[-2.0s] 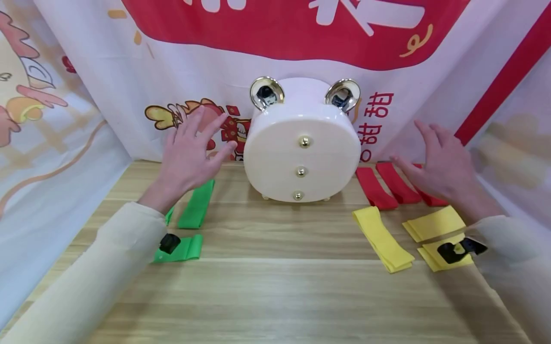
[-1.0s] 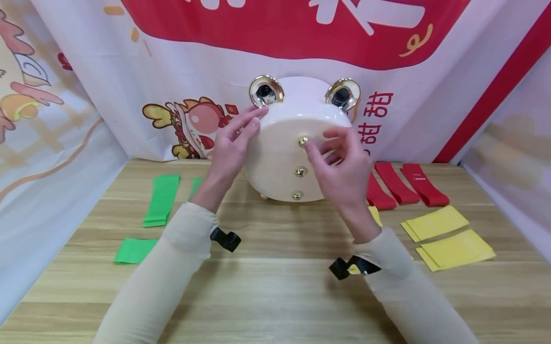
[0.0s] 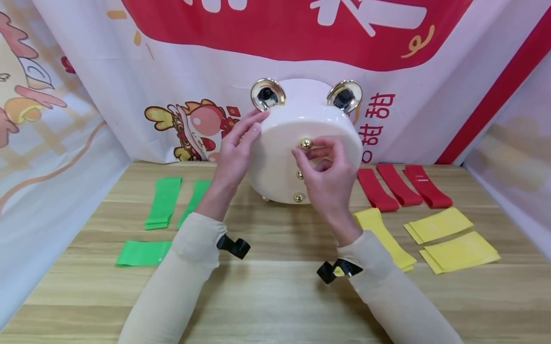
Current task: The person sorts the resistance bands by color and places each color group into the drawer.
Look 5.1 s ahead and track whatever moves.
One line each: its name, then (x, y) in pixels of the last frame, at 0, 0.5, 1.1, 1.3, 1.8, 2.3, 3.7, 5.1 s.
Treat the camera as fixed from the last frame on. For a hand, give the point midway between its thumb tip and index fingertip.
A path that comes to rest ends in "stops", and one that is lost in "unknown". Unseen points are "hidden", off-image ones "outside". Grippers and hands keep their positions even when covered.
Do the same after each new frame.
white top drawer with gold knob: (306, 141) (306, 141) (306, 140) (306, 141) (307, 147) (307, 153) (307, 162) (307, 163)
right hand: (300, 146) (302, 145) (301, 144) (302, 144) (303, 152) (302, 162) (302, 178) (389, 172)

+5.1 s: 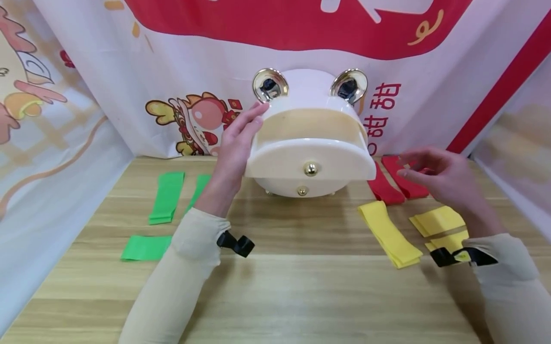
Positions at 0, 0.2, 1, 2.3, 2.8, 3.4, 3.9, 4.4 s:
red resistance band: (382, 184) (382, 184) (382, 184) (380, 183) (387, 177) (395, 166) (389, 169) (394, 165)
right hand: (394, 164) (389, 172) (383, 190) (380, 195) (392, 171) (408, 151) (411, 143) (415, 135)

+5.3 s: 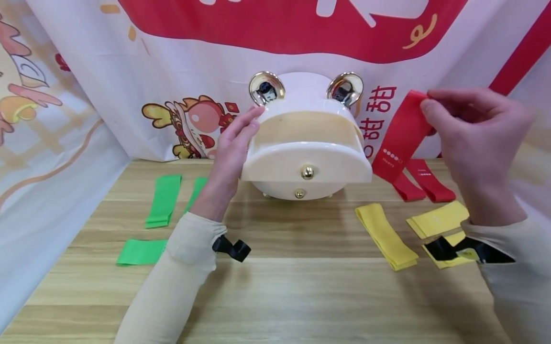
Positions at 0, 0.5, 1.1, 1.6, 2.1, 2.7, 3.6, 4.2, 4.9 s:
red resistance band: (399, 137) (398, 97) (358, 89) (366, 103) (357, 114) (334, 120) (295, 130) (281, 139) hidden
right hand: (428, 89) (433, 37) (389, 27) (388, 52) (368, 74) (340, 91) (297, 118) (285, 125) (291, 119)

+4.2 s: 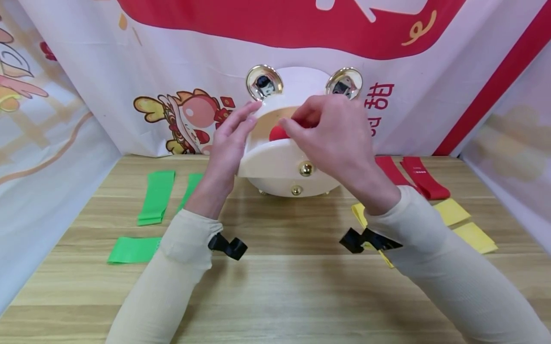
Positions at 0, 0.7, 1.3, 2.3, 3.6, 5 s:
right hand: (284, 120) (290, 114) (344, 109) (408, 143) (400, 181) (402, 189)

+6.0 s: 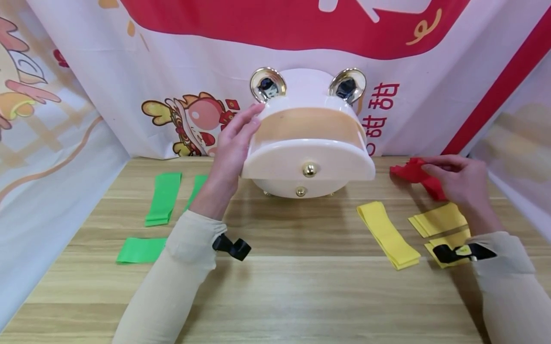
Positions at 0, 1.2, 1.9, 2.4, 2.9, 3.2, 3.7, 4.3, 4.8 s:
red resistance band: (408, 171) (401, 170) (398, 168) (400, 160) (405, 133) (409, 110) (380, 91) (372, 97) (360, 108)
right hand: (417, 161) (420, 144) (422, 138) (428, 122) (439, 84) (446, 52) (416, 30) (402, 43) (382, 61)

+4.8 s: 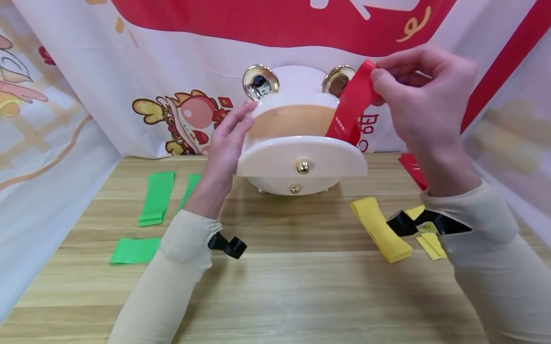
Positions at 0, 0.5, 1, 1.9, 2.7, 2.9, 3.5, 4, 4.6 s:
red resistance band: (352, 105) (333, 108) (312, 117) (295, 137) stops
right hand: (373, 58) (347, 75) (316, 91) (284, 119) (331, 112) (364, 117) (424, 138) (428, 154) (425, 170)

